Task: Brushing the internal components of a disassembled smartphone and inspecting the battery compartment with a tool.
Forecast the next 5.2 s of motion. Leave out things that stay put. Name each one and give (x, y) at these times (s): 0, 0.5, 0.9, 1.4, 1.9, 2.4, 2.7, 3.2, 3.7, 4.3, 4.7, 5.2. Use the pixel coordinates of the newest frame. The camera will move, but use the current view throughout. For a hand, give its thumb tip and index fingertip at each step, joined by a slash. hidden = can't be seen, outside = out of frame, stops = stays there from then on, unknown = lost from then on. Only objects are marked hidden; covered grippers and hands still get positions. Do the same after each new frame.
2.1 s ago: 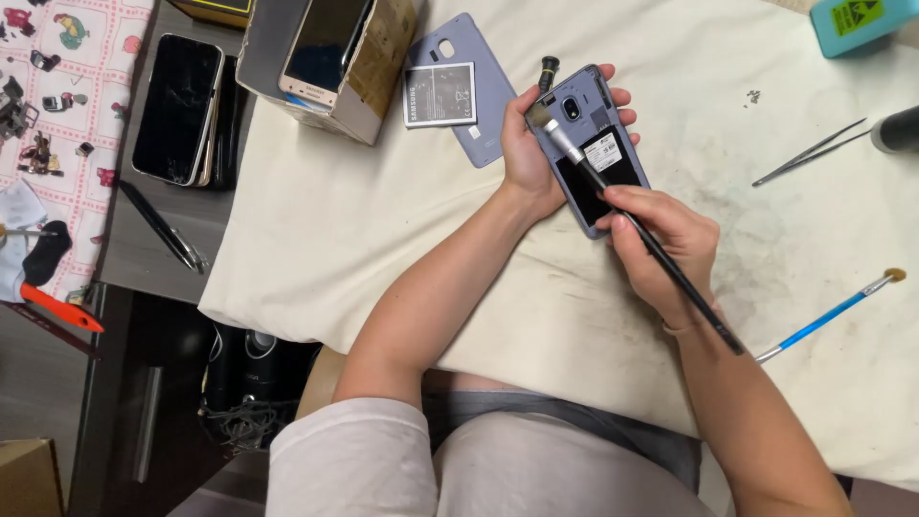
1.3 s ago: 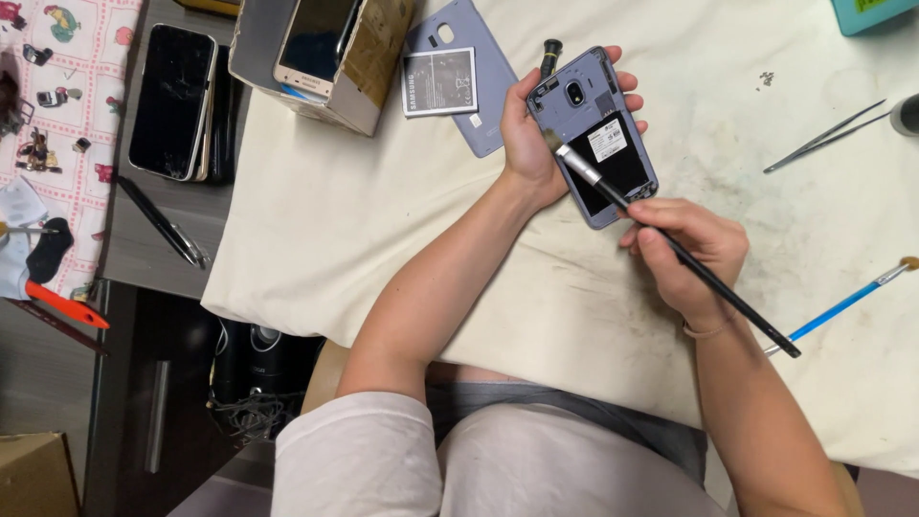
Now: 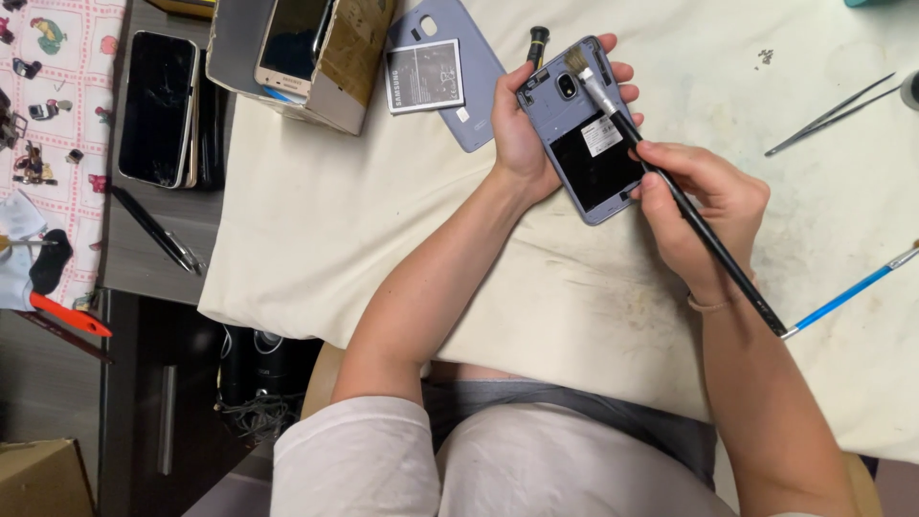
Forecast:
long black-handled brush: (675, 192) (674, 184) (743, 229) (678, 239) (716, 234) (725, 225) (741, 219) (685, 217) (758, 182) (694, 238) (731, 228) (773, 206)
left hand: (535, 64)/(613, 41) (537, 62)/(617, 43) (517, 48)/(594, 36) (513, 51)/(592, 48) (507, 58)/(589, 48) (505, 58)/(584, 48) (506, 59)/(586, 49) (505, 53)/(585, 49) (510, 55)/(589, 51) (513, 56)/(591, 51) stops
right hand: (648, 171)/(643, 151) (657, 168)/(653, 145) (701, 202)/(688, 185) (650, 211)/(634, 203) (668, 199)/(651, 195) (696, 196)/(666, 194) (718, 179)/(690, 174) (643, 176)/(648, 157) (716, 159)/(714, 167) (627, 200)/(610, 174) (667, 202)/(642, 212) (723, 171)/(692, 182)

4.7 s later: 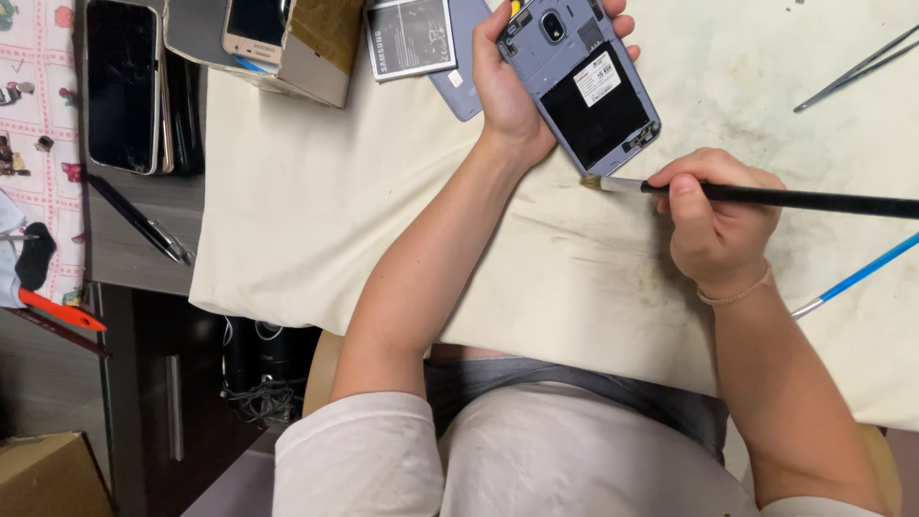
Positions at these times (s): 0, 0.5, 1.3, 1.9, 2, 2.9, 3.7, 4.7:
long black-handled brush: (755, 197) (805, 170) (806, 219) (746, 218) (758, 213) (768, 213) (757, 215) (737, 67)
left hand: (510, 5)/outside (513, 3)/outside (510, 4)/outside (516, 7)/outside (513, 6)/outside (518, 6)/(608, 4) stops
right hand: (683, 169)/(655, 181) (747, 132)/(711, 146) (709, 139)/(699, 142) (678, 203)/(637, 169) (689, 196)/(648, 169) (669, 191)/(656, 188) (640, 153)/(629, 149) (664, 94)/(674, 107)

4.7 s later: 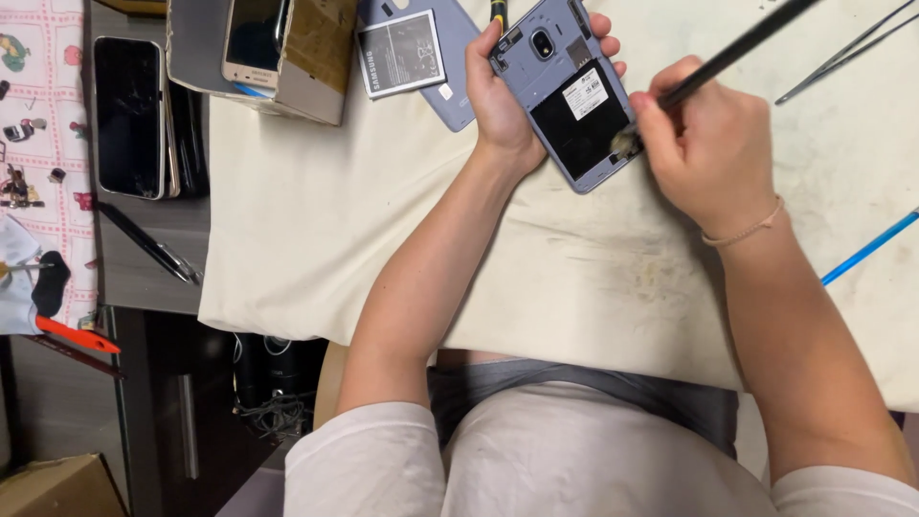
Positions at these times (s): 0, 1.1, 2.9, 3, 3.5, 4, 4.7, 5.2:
opened lavender smartphone: (567, 92) (571, 99) (642, 130) (640, 134) (624, 134) stops
long black-handled brush: (714, 68) (801, 137) outside (894, 514) outside outside stops
Samsung phone battery: (401, 53) (401, 53) (401, 53) (401, 53) (413, 44) (423, 42) (405, 87) (500, 72)
small clear-handled brush: hidden hidden hidden hidden outside outside outside (526, 513)
left hand: (498, 22)/(588, 16) (495, 28)/(588, 18) (607, 68)/(595, 34) (608, 66)/(596, 21) (461, 60)/(419, 43) (439, 56)/(402, 16) (445, 101)/(377, 53) (528, 44)/outside
right hand: (646, 97)/(657, 108) (686, 106)/(669, 112) outside outside outside outside outside outside

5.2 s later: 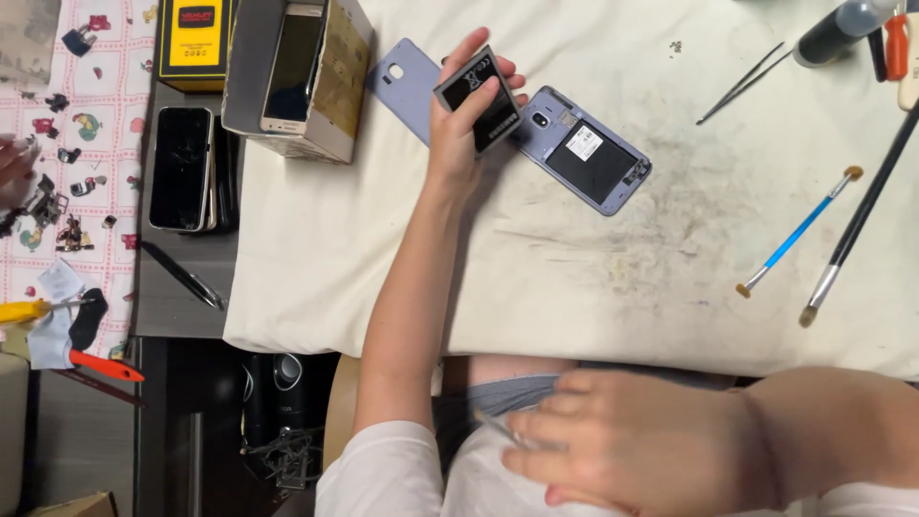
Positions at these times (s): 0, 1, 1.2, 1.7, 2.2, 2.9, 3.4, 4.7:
Samsung phone battery: (478, 101) (506, 107) stops
small clear-handled brush: (524, 441) (535, 141) (540, 143) (555, 132) (566, 126) (581, 108) (589, 105) (551, 139)
left hand: (498, 81)/(486, 33) (490, 77)/(537, 65) (492, 83)/(536, 68) (497, 85)/(543, 69) (497, 85)/(542, 71) (496, 84)/(540, 69) (501, 84)/(548, 68) (495, 86)/(540, 68)
right hand: (545, 502)/(507, 461) (519, 134)/(518, 127) (523, 134)/(521, 129) (537, 126)/(536, 118) (545, 117)/(543, 112) (564, 101)/(562, 95) (574, 97)/(569, 91) (532, 131)/(533, 126)

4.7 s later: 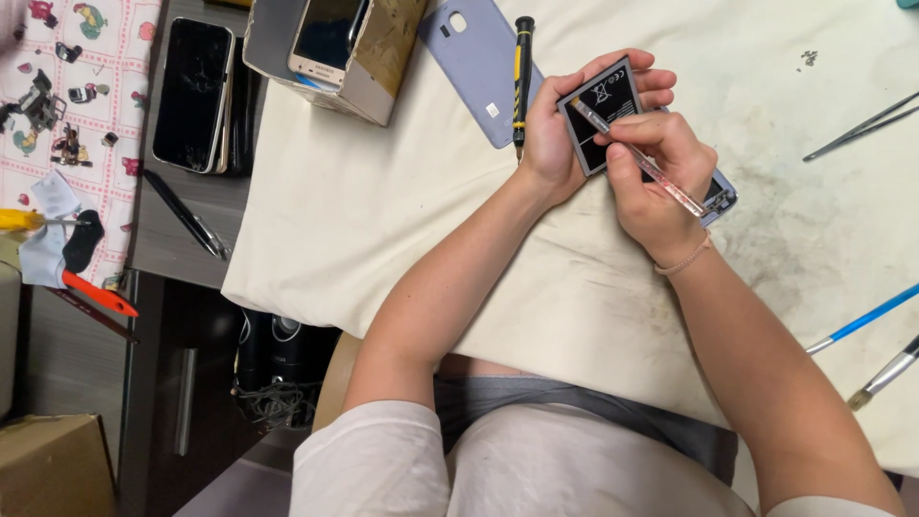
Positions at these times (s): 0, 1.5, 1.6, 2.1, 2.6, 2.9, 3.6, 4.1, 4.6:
small clear-handled brush: (638, 157) (681, 140) (682, 142) (680, 145) (651, 157) (632, 165) (646, 168) (668, 150) (691, 145)
right hand: (615, 140)/(618, 134) (663, 118)/(663, 114) (663, 122)/(664, 119) (664, 126)/(664, 119) (629, 138)/(636, 132) (613, 149)/(619, 142) (627, 152)/(627, 150) (652, 135)/(657, 131) (676, 126)/(677, 123)

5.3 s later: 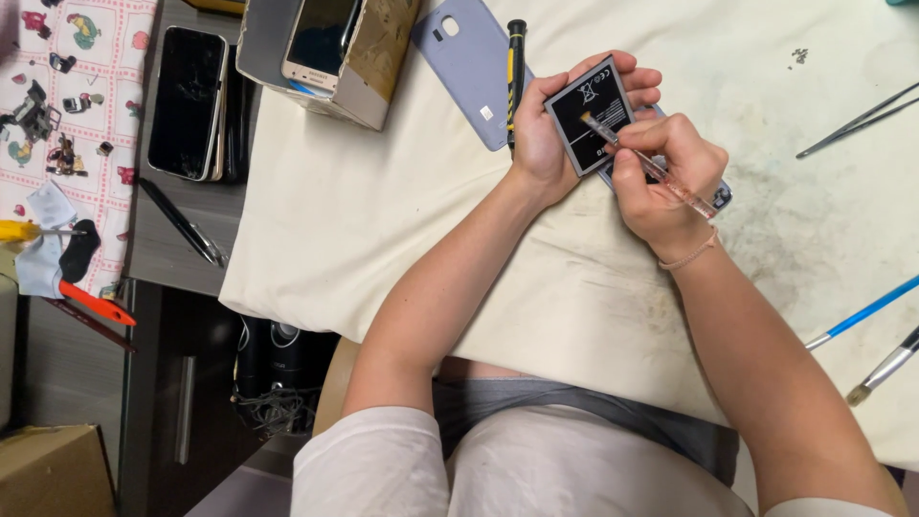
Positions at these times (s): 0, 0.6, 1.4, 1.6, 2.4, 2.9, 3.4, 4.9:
Samsung phone battery: (593, 116) (594, 113) (595, 113) (596, 113) (591, 113) (592, 112) (590, 111) (575, 78)
small clear-handled brush: (648, 165) (632, 175) (672, 150) (680, 146) (669, 156) (639, 176) (644, 176) (628, 152)
left hand: (566, 74)/(629, 66) (567, 72)/(629, 67) (569, 71)/(629, 63) (570, 72)/(631, 62) (567, 71)/(625, 62) (567, 72)/(627, 61) (561, 69)/(626, 61) (517, 42)/(619, 28)
right hand: (630, 145)/(629, 146) (611, 164)/(612, 158) (655, 133)/(658, 129) (665, 130)/(663, 125) (650, 139)/(654, 135) (619, 164)/(614, 161) (621, 164)/(625, 160) (624, 151)/(632, 148)

